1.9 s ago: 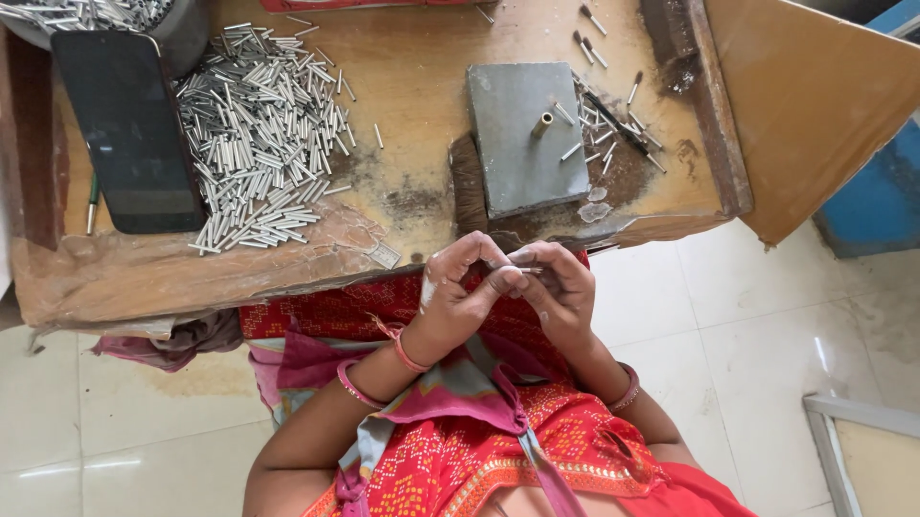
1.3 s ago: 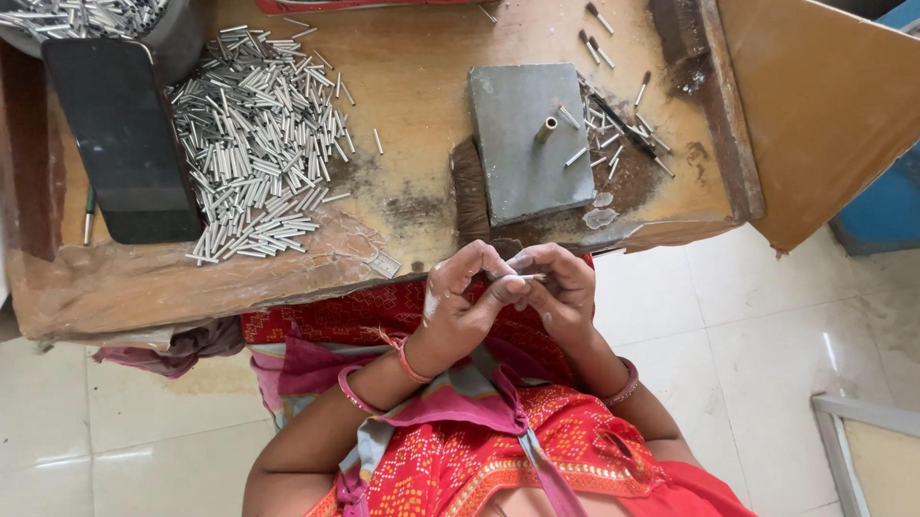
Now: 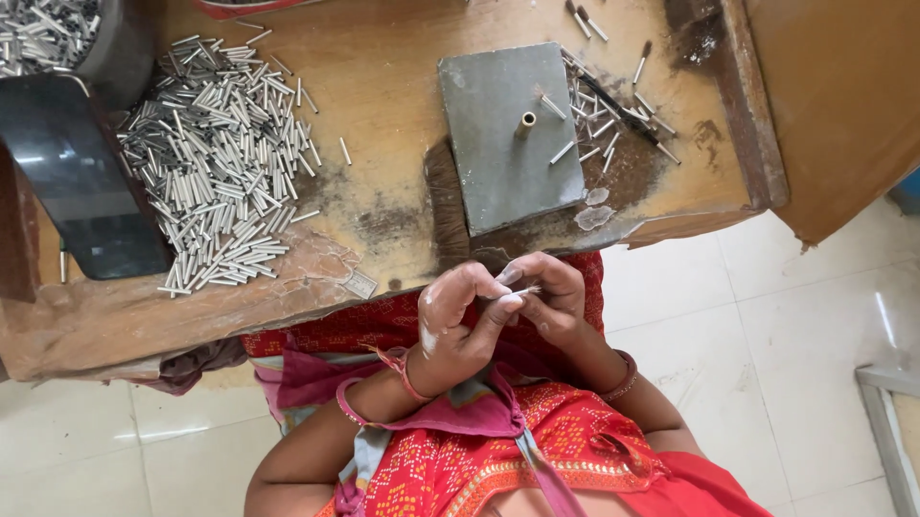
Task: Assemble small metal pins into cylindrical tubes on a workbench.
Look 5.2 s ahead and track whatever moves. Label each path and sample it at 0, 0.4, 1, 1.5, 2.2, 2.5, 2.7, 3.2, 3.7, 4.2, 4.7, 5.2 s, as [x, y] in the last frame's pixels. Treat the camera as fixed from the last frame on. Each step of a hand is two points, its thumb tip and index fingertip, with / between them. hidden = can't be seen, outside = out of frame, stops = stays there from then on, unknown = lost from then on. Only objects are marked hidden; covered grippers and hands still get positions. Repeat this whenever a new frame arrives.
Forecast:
small silver metal tube: [523, 292] [514, 291] [518, 286] [499, 281] [481, 254] [555, 122] stops
left hand: [518, 297]/[503, 298] [513, 289]/[498, 291] [501, 286]/[488, 291] [485, 284]/[473, 288] [461, 261]/[447, 267] [446, 259]/[429, 201] [454, 223]/[424, 180] [432, 226]/[437, 211] [435, 221]/[429, 210] [459, 290]/[453, 273] [465, 270]/[460, 276] [326, 224]/[322, 213]
right hand: [520, 297]/[510, 278] [518, 299]/[515, 273] [518, 288]/[521, 284] [500, 289]/[510, 283] [469, 258]/[475, 253] [535, 162]/[550, 148] [488, 208]/[500, 199] [452, 229]/[449, 207] [460, 217]/[456, 203] [485, 265]/[475, 256] [472, 282]/[477, 264] [480, 260]/[487, 249]

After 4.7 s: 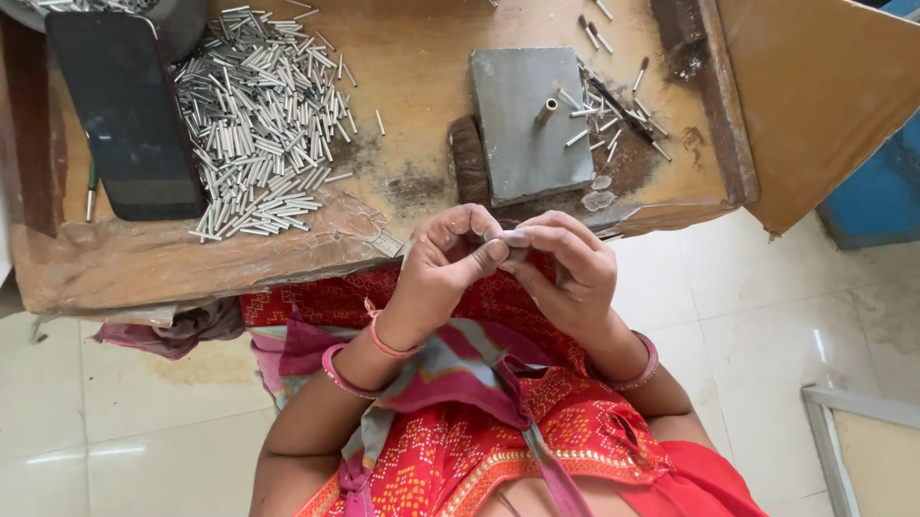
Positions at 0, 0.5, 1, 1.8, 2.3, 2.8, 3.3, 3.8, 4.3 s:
left hand: [502, 245]/[496, 251] [375, 193]/[376, 180] [347, 192]/[348, 186] [454, 237]/[466, 216] [489, 251]/[492, 240] [493, 255]/[502, 247] [502, 249]/[511, 245] [507, 249]/[513, 245] [511, 249]/[515, 243]
right hand: [508, 257]/[518, 236] [510, 242]/[519, 231] [506, 239]/[511, 233] [513, 244]/[514, 242] [528, 262]/[517, 261] [530, 264]/[521, 262] [531, 265]/[519, 254] [530, 269]/[518, 256] [531, 270]/[525, 269]

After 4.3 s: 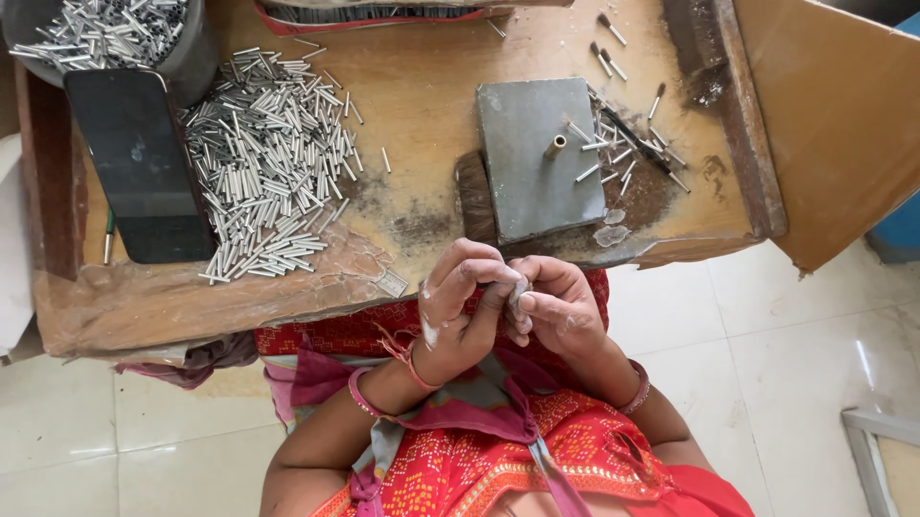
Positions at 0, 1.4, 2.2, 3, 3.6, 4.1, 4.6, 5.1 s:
small silver metal tube: hidden [492, 315] [509, 302] [509, 304] [520, 308] [517, 325] stops
left hand: [506, 277]/[509, 273] [486, 328]/[492, 306] [502, 310]/[490, 307] [505, 310]/[497, 309] [507, 305]/[503, 308] [512, 317]/[497, 323] [510, 322]/[496, 323] [511, 318]/[497, 332]
right hand: [529, 295]/[523, 293] [523, 320]/[507, 299] [536, 304]/[534, 296] [520, 304]/[518, 294] [522, 312]/[528, 293] [521, 329]/[531, 325] [517, 326]/[529, 324] [522, 318]/[526, 313]

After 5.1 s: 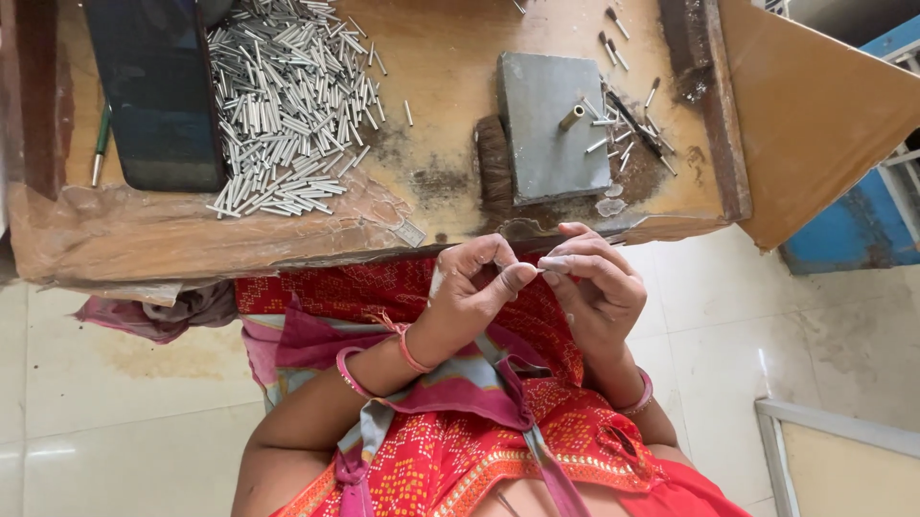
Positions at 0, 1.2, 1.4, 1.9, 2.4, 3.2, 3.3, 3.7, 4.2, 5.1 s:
small silver metal tube: [540, 270] [551, 257] [595, 258] [579, 257] [572, 249] [544, 218] [554, 211] [625, 119] hidden hidden
left hand: [531, 269]/[514, 285] [532, 262]/[515, 272] [531, 259]/[515, 272] [535, 261]/[516, 271] [537, 261]/[519, 271] [521, 244]/[503, 245] [507, 231]/[499, 223] [486, 203]/[494, 184] [512, 180]/[526, 150] [481, 179]/[481, 169]
right hand: [544, 268]/[551, 262] [554, 258]/[558, 252] [605, 254]/[601, 246] [581, 255]/[588, 250] [575, 247]/[578, 243] [549, 220]/[550, 214] [563, 207]/[565, 202] [620, 129]/[637, 129] [516, 190]/[510, 171] [519, 175]/[521, 166]

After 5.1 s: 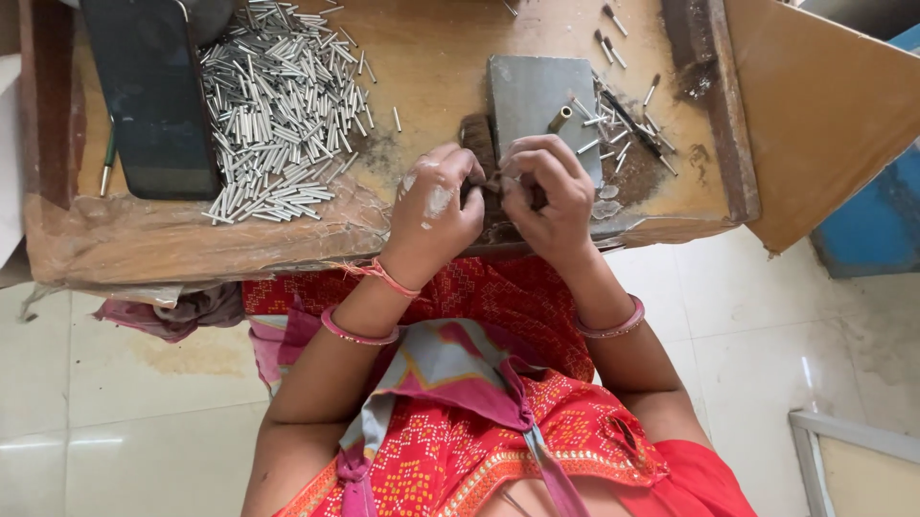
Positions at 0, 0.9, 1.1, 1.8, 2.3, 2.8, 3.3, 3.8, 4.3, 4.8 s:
small silver metal tube: [395, 118] [395, 118] [395, 118] hidden hidden hidden [521, 254] [517, 256] [517, 256] [526, 268]
left hand: [473, 188]/[472, 178] [505, 242]/[500, 242] [504, 234]/[499, 233] [418, 183]/[432, 164] [503, 241]/[515, 223] [501, 269]/[514, 246] [515, 262]/[502, 259] [511, 262]/[501, 259] [510, 262]/[498, 254] [519, 267]/[507, 272]
right hand: [508, 183]/[509, 174] [511, 248]/[525, 225] [515, 244]/[519, 232] [516, 218]/[521, 212] [535, 224]/[523, 225] [530, 262]/[520, 243] [541, 259]/[544, 250] [540, 264]/[538, 256] [526, 269]/[533, 238] [534, 272]/[542, 259]

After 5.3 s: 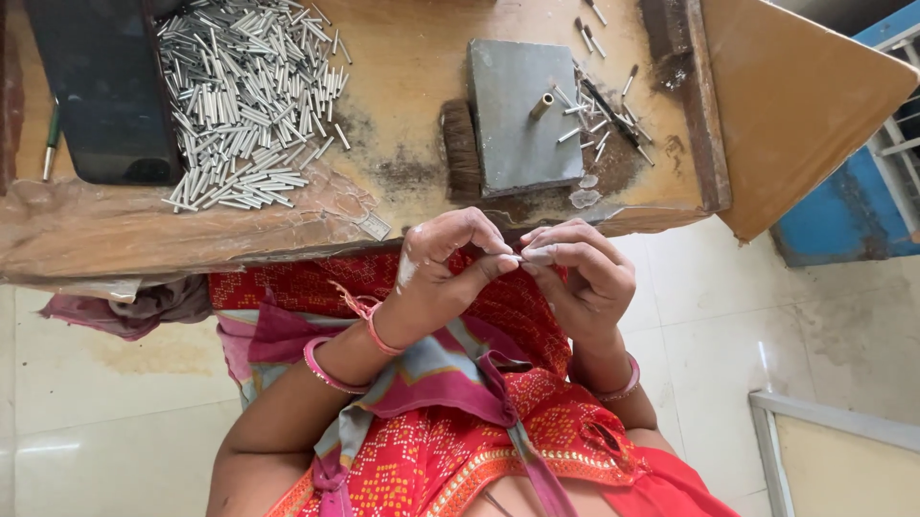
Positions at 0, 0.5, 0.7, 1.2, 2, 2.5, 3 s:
small silver metal tube: [515, 257] [520, 259] [520, 257] [554, 148] hidden hidden hidden
left hand: [514, 259]/[497, 256] [518, 261]/[500, 260] [517, 257]/[501, 256] [507, 160]/[503, 149] [459, 74]/[469, 55] [444, 158]/[446, 137] [455, 172]/[449, 163]
right hand: [523, 262]/[535, 255] [520, 262]/[532, 253] [522, 258]/[531, 253] [573, 148]/[575, 147] [474, 170]/[471, 152] [472, 165]/[470, 150] [512, 164]/[514, 161]

